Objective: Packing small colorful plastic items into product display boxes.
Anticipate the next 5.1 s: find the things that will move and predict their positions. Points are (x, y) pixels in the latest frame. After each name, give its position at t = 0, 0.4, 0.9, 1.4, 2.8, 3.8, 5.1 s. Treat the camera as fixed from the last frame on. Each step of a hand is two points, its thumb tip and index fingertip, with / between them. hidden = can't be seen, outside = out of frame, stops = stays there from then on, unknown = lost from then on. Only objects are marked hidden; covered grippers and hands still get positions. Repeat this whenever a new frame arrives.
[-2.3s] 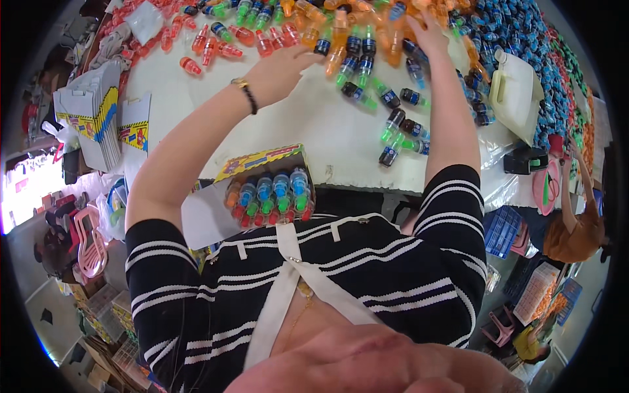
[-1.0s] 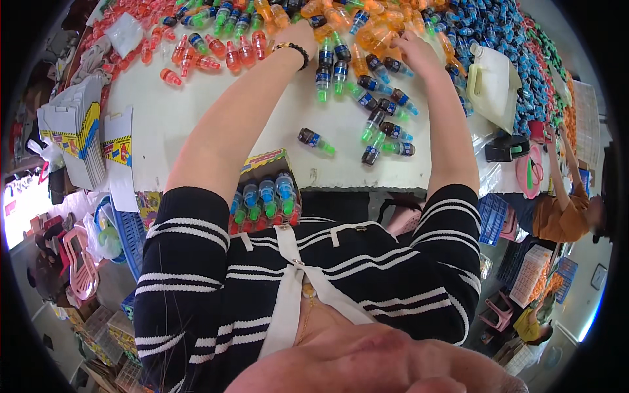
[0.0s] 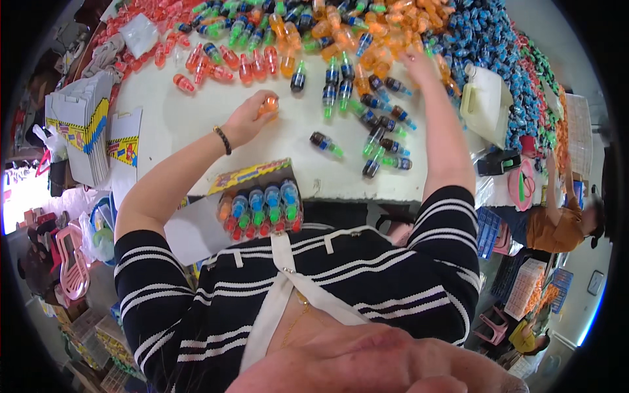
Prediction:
yellow printed display box: (255, 201) (255, 201) (255, 201) (255, 201) (255, 201) (267, 178) (276, 168)
clear plastic bag: (484, 172) (484, 172) (484, 172) (484, 172) (484, 172) (484, 172) (463, 173)
bunch of small orange bottles: (267, 106) (261, 100) (250, 109) (252, 105) (221, 193) (243, 159) hidden
bunch of small orange bottles: (411, 49) (420, 49) (421, 77) (380, 51) (277, 190) (279, 141) hidden
left hand: (275, 113)/(275, 98) (266, 102)/(266, 91) (253, 106)/(252, 97) (252, 107)/(253, 96) (235, 198)/(235, 176) (221, 163)/(216, 169) (277, 187)/(291, 154)
right hand: (400, 60)/(404, 57) (408, 53)/(411, 50) (417, 76)/(415, 68) (363, 51)/(377, 56) (285, 180)/(267, 172) (290, 136)/(286, 119) (455, 168)/(455, 170)

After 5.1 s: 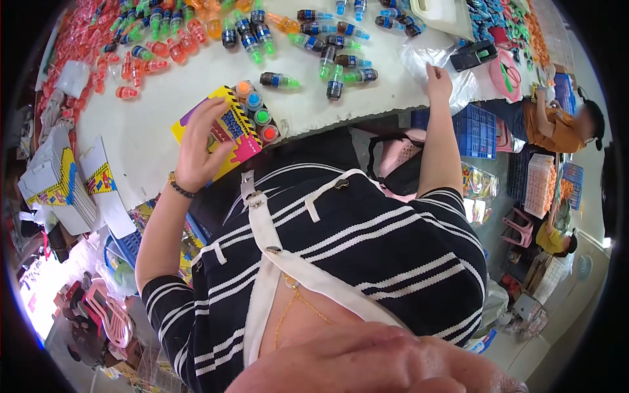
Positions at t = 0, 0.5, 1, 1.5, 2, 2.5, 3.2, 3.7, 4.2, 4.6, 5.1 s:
yellow printed display box: (228, 130) (222, 129) (213, 134) (213, 134) (213, 134) (226, 130) (237, 154) (234, 155) (244, 156) (239, 151) (230, 152)
clear plastic bag: (434, 67) (430, 62) (143, 57) (137, 99) (189, 87) (200, 83) (206, 110) (209, 120) (223, 127) (229, 137) (222, 143)
left hand: (236, 148)/(235, 109) (228, 128)/(227, 112) (164, 83)/(167, 72) (123, 118)/(116, 104) (161, 127)/(161, 118) (189, 130)/(186, 128) (205, 168)/(201, 163) (208, 181)/(204, 173) (217, 187)/(213, 177) unknown
right hand: (426, 67)/(427, 70) (451, 44)/(449, 44) (172, 54)/(171, 46) (190, 44)/(180, 29) (258, 58)/(247, 57) (271, 88)/(260, 81) (282, 116)/(278, 109) (289, 128)/(284, 122) (296, 130)/(292, 124) (302, 146)/(298, 138) (284, 141)/(276, 127)

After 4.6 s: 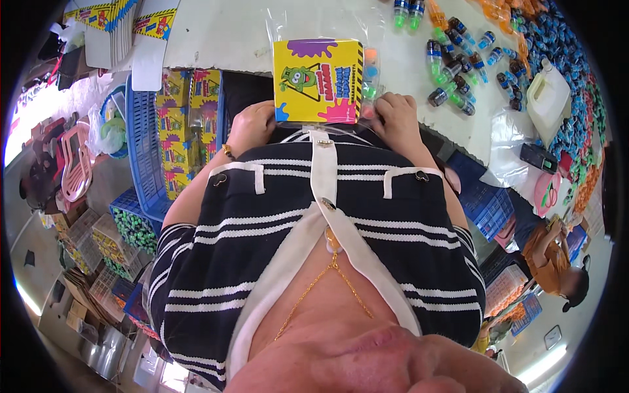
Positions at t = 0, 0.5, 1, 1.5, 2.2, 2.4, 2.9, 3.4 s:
yellow printed display box: (321, 83) (316, 77) (234, 104) (194, 152) (204, 139) (207, 135) (214, 129) (219, 130)
clear plastic bag: (324, 64) (320, 64) (236, 99) (197, 145) (208, 131) (210, 126) (215, 124) (220, 126)
right hand: (376, 120)/(379, 111) (365, 104)/(368, 88) (333, 104)/(320, 70) (337, 77)/(327, 57) (337, 80)/(324, 66) (337, 81)/(324, 66) (340, 81)/(326, 68) (341, 83)/(328, 73)

